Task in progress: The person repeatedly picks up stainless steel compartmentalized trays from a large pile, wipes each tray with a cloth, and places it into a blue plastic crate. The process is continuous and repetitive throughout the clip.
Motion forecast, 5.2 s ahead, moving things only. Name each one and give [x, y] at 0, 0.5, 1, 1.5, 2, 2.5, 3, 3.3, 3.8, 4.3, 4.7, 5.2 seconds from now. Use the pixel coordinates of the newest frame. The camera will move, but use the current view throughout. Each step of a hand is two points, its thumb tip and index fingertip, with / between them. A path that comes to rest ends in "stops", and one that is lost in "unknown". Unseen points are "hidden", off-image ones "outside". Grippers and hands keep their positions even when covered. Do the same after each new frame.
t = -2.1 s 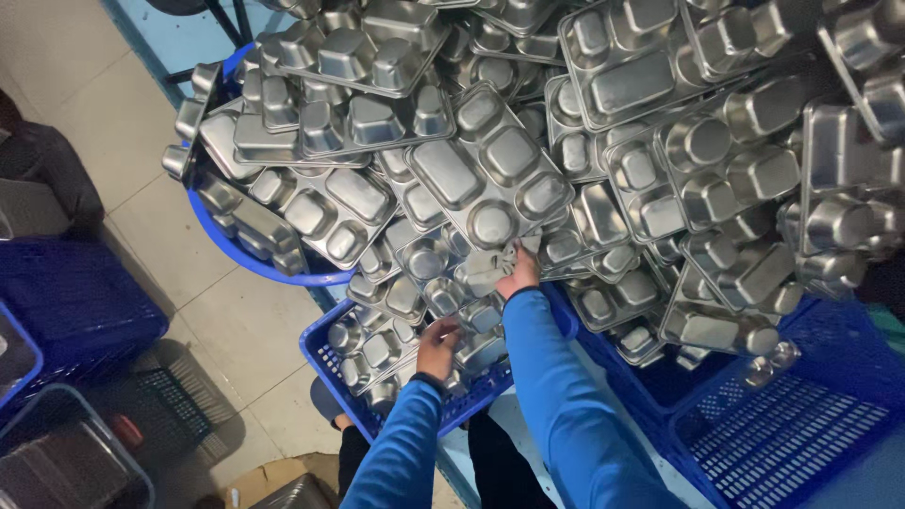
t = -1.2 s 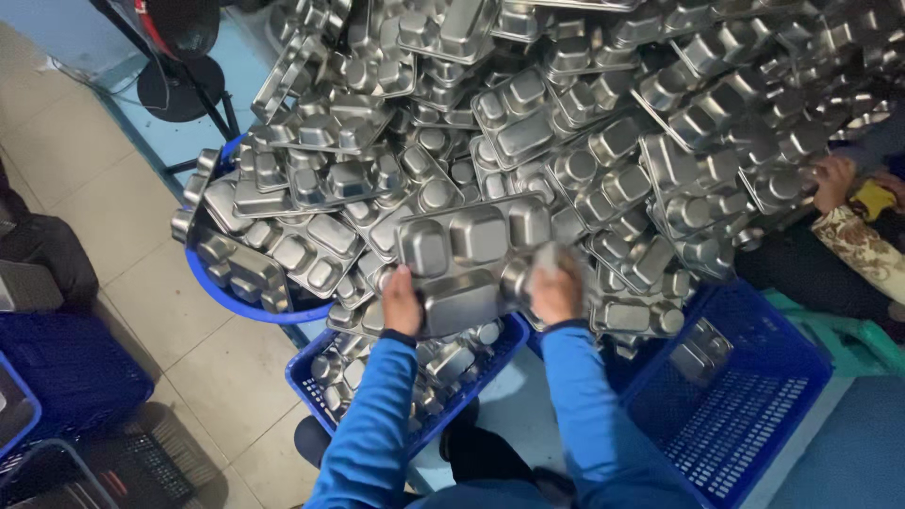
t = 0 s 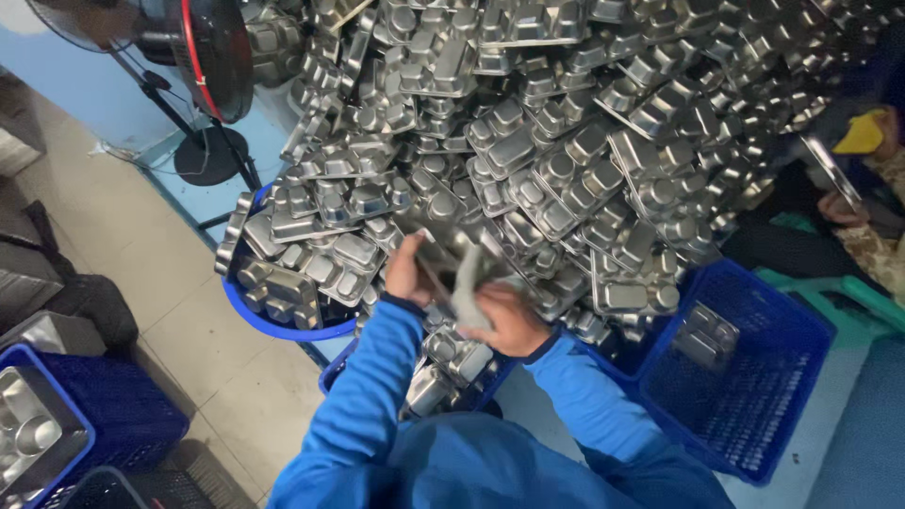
grey wiping cloth: [470, 287] [512, 270] [518, 273] [475, 323] [575, 290] [417, 364] [290, 428] [147, 433] [171, 421] [304, 333] [469, 318] [494, 300]
steel compartment tray: [445, 262] [488, 251] [505, 285] [502, 259] [462, 206] [365, 275] [243, 428] [98, 444] outside stops
left hand: [419, 236]/[431, 234] [416, 273]/[421, 258] [446, 293]/[456, 254] [435, 268]/[441, 239] [361, 251]/[382, 228] [316, 335]/[315, 327] [197, 488]/[198, 504] outside [107, 443]/[89, 450] [310, 345]/[313, 333] [452, 319]/[455, 311] [419, 281]/[404, 277]
right hand: [470, 329]/[470, 303] [489, 300]/[506, 272] [504, 263]/[523, 244] [448, 368]/[463, 321] [608, 279]/[594, 264] [409, 330]/[407, 322] [262, 417]/[271, 409] [112, 430]/[123, 422] [156, 404]/[163, 408] [341, 319]/[348, 310] [471, 314]/[463, 315] [500, 295]/[492, 293]

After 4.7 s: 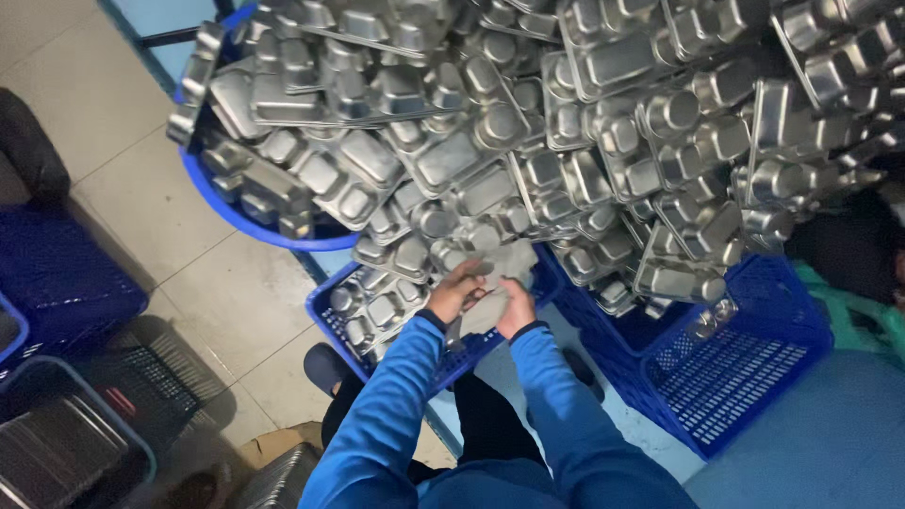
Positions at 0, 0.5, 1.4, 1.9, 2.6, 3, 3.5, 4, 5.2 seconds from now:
grey wiping cloth: [498, 280] [531, 262] [424, 101] [433, 84] [455, 140] [493, 193] [533, 187] [562, 195] [569, 306]
steel compartment tray: outside outside outside outside outside [499, 60] [473, 57] [502, 131] [558, 218]
steel compartment tray: [371, 20] [371, 20] [396, 16] [416, 5] [457, 85] [495, 145] [485, 144] hidden hidden
left hand: [478, 279]/[481, 263] [443, 216]/[425, 203] [336, 41]/[317, 14] outside [372, 54]/[385, 38] [441, 125]/[442, 114] [434, 128]/[436, 121] [451, 211]/[445, 183] [483, 211]/[510, 178]
right hand: [502, 278]/[491, 275] [540, 258]/[530, 251] [461, 64]/[448, 65] [477, 60]/[464, 53] [511, 132]/[496, 121] [546, 181]/[536, 176] [559, 176]/[544, 167] [584, 160]/[584, 150] [533, 360]/[534, 333]

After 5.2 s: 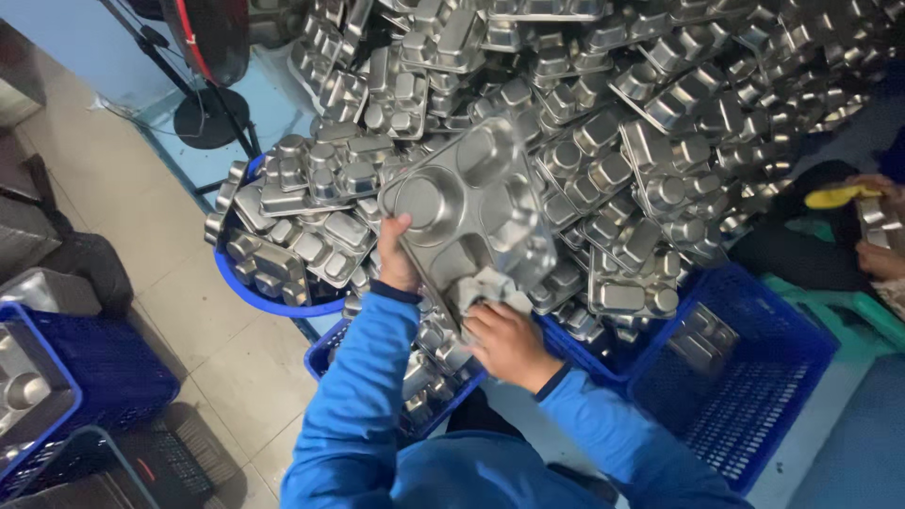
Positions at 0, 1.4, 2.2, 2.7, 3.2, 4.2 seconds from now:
grey wiping cloth: [491, 296] [483, 326] [550, 216] [518, 206] [488, 379] [433, 370]
steel compartment tray: [470, 226] [508, 211] [479, 265] [461, 271] [421, 299] [389, 377]
left hand: [401, 217]/[424, 197] [459, 284]/[447, 261] [394, 281]/[431, 274] [387, 301]/[416, 287] [460, 371]/[442, 363] [383, 368]/[360, 352]
right hand: [469, 348]/[465, 322] [523, 281]/[503, 259] [537, 209]/[561, 179] [517, 220]/[539, 192] [454, 335]/[450, 330] [444, 360]/[447, 343]

